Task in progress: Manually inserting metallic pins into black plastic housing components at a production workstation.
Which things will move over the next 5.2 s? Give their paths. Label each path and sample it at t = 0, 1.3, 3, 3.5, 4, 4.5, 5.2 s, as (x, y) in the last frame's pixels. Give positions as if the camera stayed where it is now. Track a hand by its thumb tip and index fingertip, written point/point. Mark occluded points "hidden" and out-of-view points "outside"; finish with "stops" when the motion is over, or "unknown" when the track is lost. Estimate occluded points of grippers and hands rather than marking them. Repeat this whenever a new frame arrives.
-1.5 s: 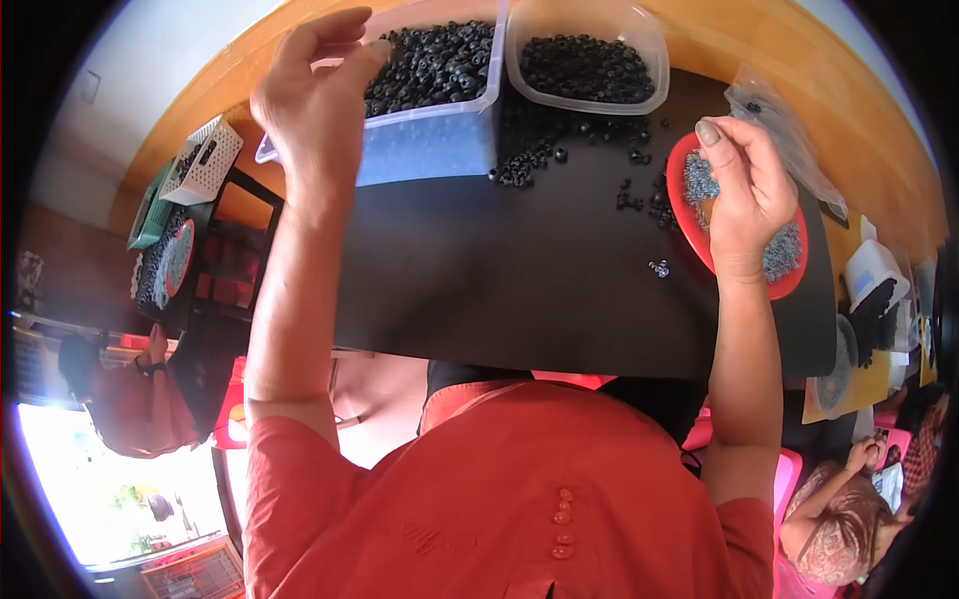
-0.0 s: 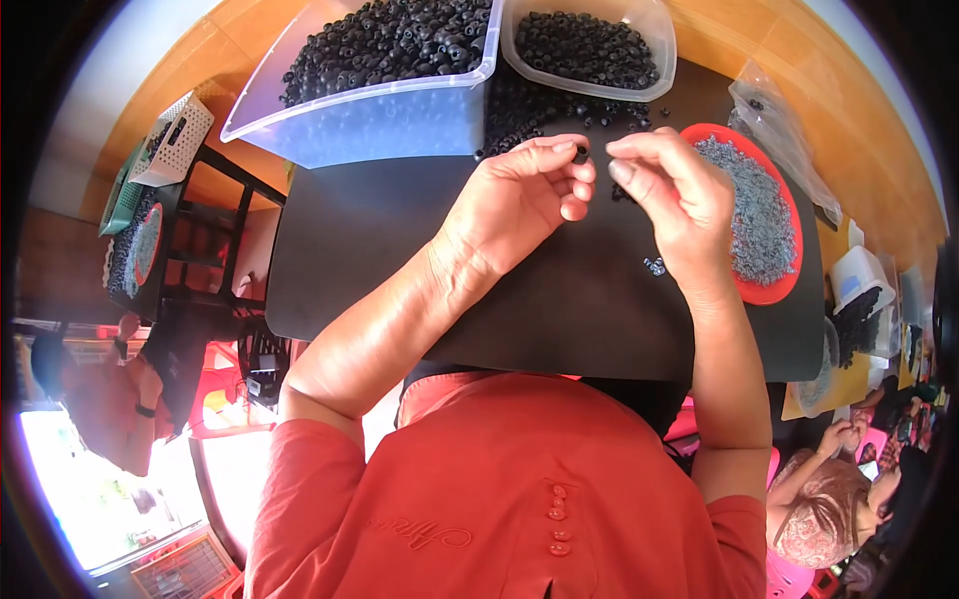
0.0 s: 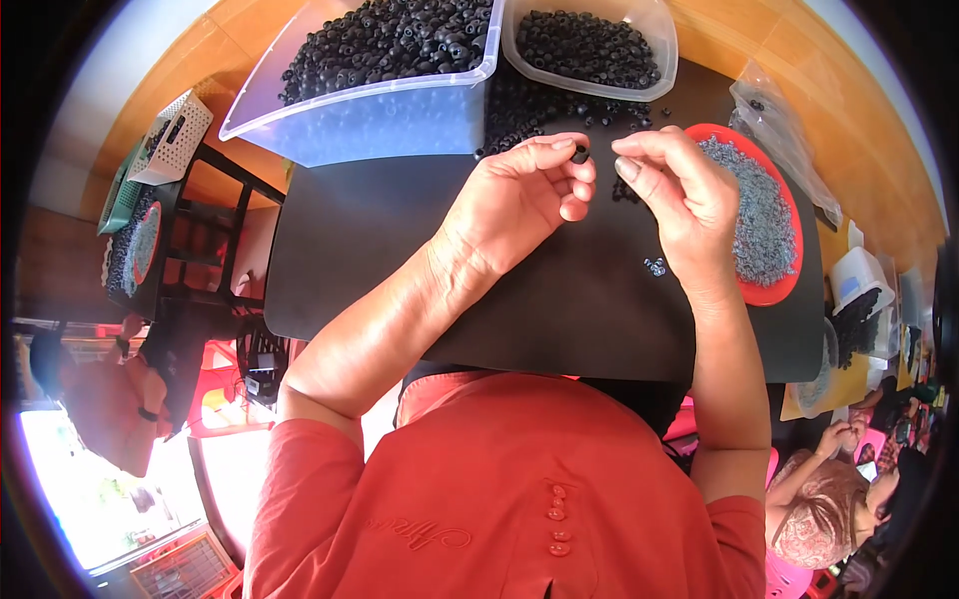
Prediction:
black plastic ring housing: (580, 154) hidden (617, 209) (620, 207) (624, 204) (632, 219) (639, 230)
left hand: (559, 141)/(583, 144) (570, 150)/(583, 172) (609, 201)/(621, 206) (609, 200)/(625, 205) (612, 200)/(624, 200) (622, 218)/(631, 218) (627, 228)/(637, 228)
right hand: (622, 163)/(622, 151) (597, 167)/(604, 172) (721, 247)/(717, 242) (711, 261)/(712, 251) (642, 205)/(633, 190) (651, 205)/(648, 195) (639, 164)/(629, 152)

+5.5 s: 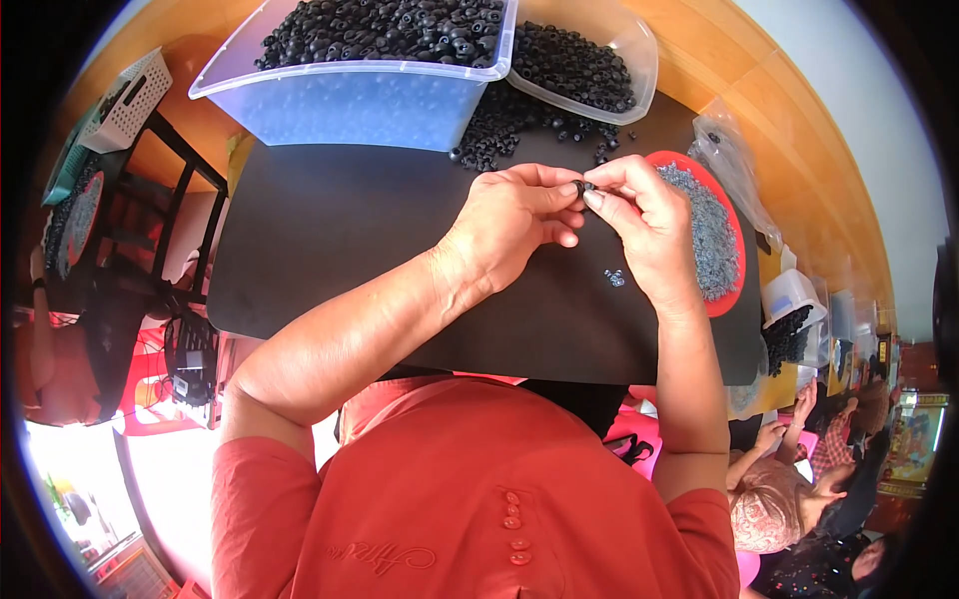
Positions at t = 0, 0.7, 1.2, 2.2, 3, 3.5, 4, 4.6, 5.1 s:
left hand: (568, 185)/(579, 182) (579, 195)/(586, 193) (586, 196)/(586, 191) (579, 197)/(582, 193) (577, 196)/(583, 193) (576, 196)/(583, 192) (574, 198)/(579, 193) (568, 196)/(574, 193) (577, 202)/(580, 198)
right hand: (596, 193)/(596, 184) (605, 194)/(602, 185) (610, 195)/(607, 181) (602, 200)/(601, 186) (604, 193)/(601, 184) (599, 192)/(601, 182) (595, 197)/(598, 188) (593, 214)/(597, 191) (600, 198)/(603, 197)

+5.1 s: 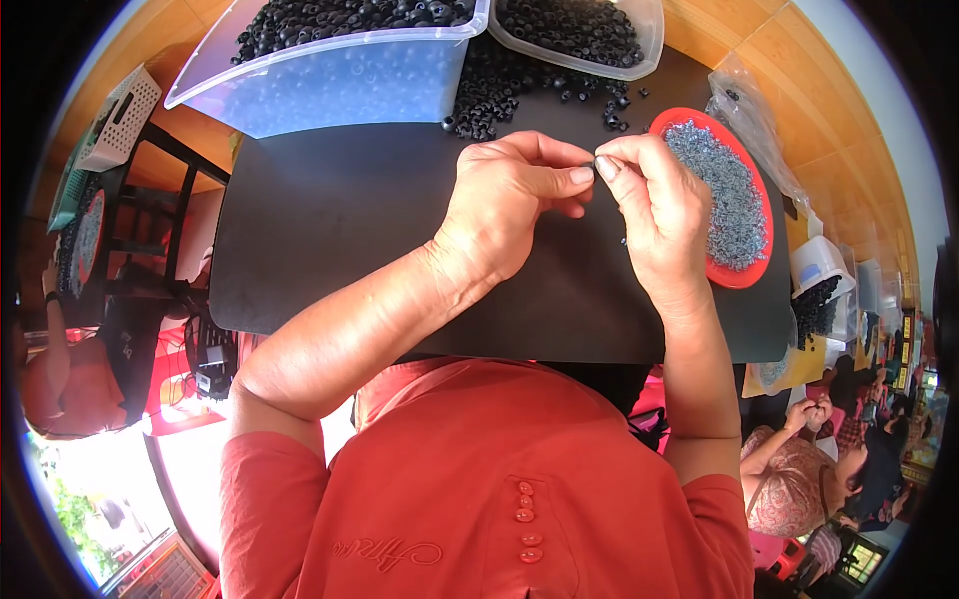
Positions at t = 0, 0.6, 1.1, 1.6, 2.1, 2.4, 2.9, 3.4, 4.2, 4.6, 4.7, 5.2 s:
black plastic ring housing: hidden hidden hidden hidden hidden hidden (627, 159) (613, 182) (611, 207) (611, 214) (607, 211) (608, 201)
left hand: (582, 165)/(586, 161) (572, 160)/(579, 160) (591, 167)/(599, 170) (567, 141)/(579, 160) (604, 123)/(616, 110) (589, 133)/(594, 126) (608, 143)/(620, 147) (592, 167)/(604, 170) (604, 196)/(606, 193) (609, 201)/(609, 203) (605, 196)/(610, 200) (599, 194)/(617, 195)
right hand: (607, 159)/(610, 157) (585, 182)/(596, 157) (600, 180)/(613, 160) outside (673, 106)/(672, 99) (691, 181)/(694, 173) (637, 176)/(641, 149) (619, 190)/(628, 180) (704, 217)/(703, 206) (702, 217)/(705, 211) (700, 220)/(703, 215) (690, 198)/(691, 194)

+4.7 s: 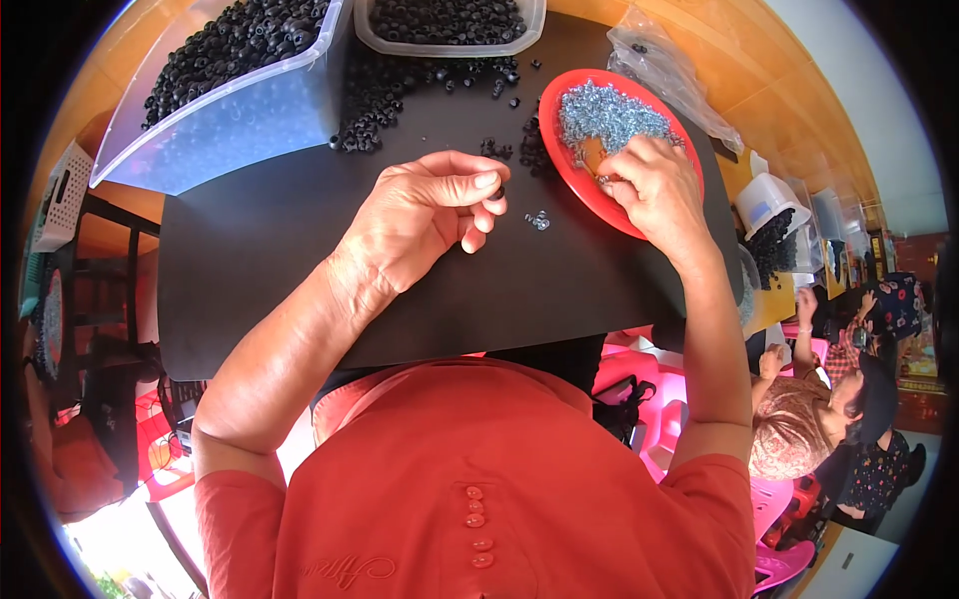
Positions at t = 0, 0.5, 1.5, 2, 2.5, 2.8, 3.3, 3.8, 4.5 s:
black plastic ring housing: (498, 190) (499, 180) (501, 188) (502, 191) (487, 190) (487, 191) (501, 181) (503, 160) (500, 162)
right hand: (617, 178)/(618, 172) (603, 159)/(602, 154) (628, 182)/(625, 177) (616, 190)/(611, 184) (608, 194)/(602, 190) (607, 201)/(605, 202) (606, 193)/(607, 185) (522, 166)/(525, 162) (513, 168)/(511, 153)

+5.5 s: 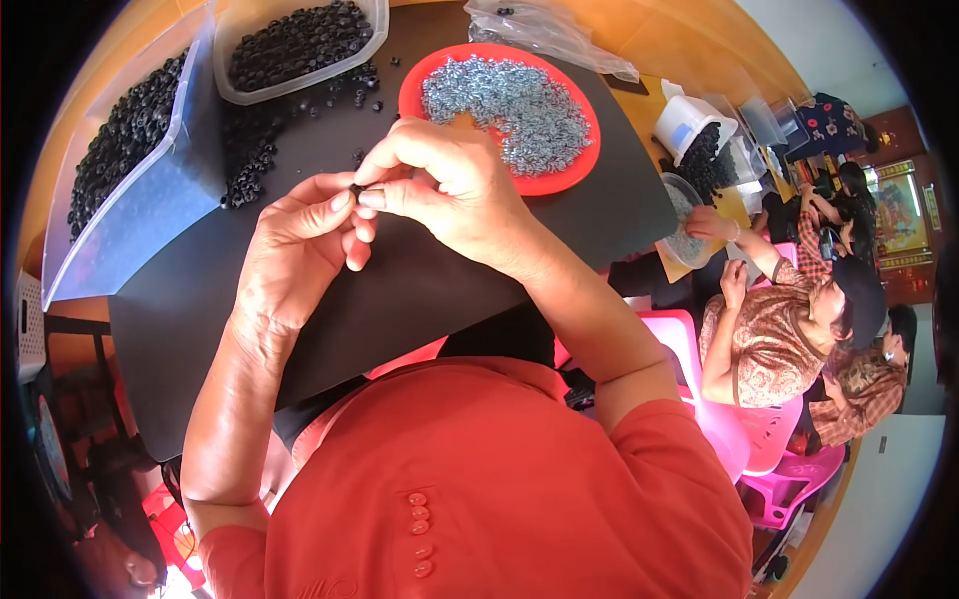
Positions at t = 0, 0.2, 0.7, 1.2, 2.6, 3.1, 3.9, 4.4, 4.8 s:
black plastic ring housing: (357, 192) (343, 202) (451, 297) (456, 340) (301, 149) (308, 154) (331, 162) stops
left hand: (339, 190)/(362, 183) (335, 198)/(357, 187) (445, 306)/(451, 294) (452, 351)/(457, 339) (286, 155)/(309, 146) (292, 156)/(312, 149) (312, 167)/(333, 159) (317, 167)/(324, 161) (314, 166)/(318, 160)
right hand: (366, 186)/(371, 180) (364, 190)/(359, 183) (398, 157)/(392, 150) (445, 188)/(427, 177) (383, 131)/(369, 128) (368, 135)/(361, 125) (342, 148)/(331, 140) (335, 155)/(324, 145) (335, 151)/(321, 140)

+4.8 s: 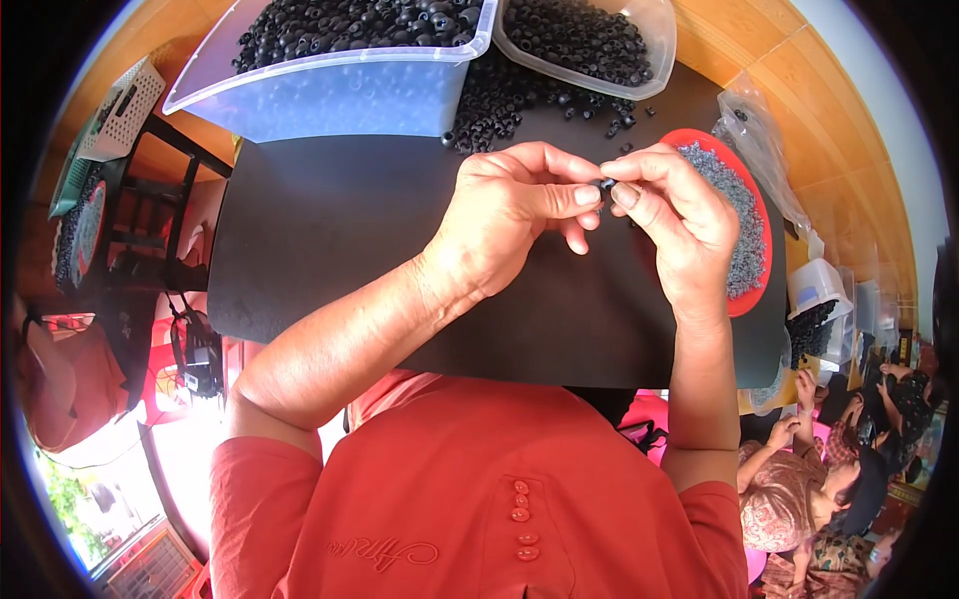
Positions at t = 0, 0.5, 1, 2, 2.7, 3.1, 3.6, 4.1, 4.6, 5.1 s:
black plastic ring housing: (604, 190) (602, 191) (602, 188) (593, 190) (602, 183) (606, 199) (614, 192) (630, 172) hidden hidden
left hand: (592, 186)/(593, 180) (588, 185)/(596, 178) (590, 185)/(593, 182) (574, 180)/(576, 178) (576, 172)/(592, 184) (585, 187)/(601, 196) (599, 187)/(601, 192) (579, 160)/(597, 192) (612, 240)/(614, 260) (611, 254)/(611, 266)
right hand: (619, 189)/(614, 170) (620, 185)/(619, 173) (617, 186)/(619, 173) (585, 203)/(602, 169) (601, 197)/(613, 170) (605, 202)/(614, 180) (599, 193)/(612, 169) (609, 178)/(633, 161) outside (533, 104)/(524, 85)

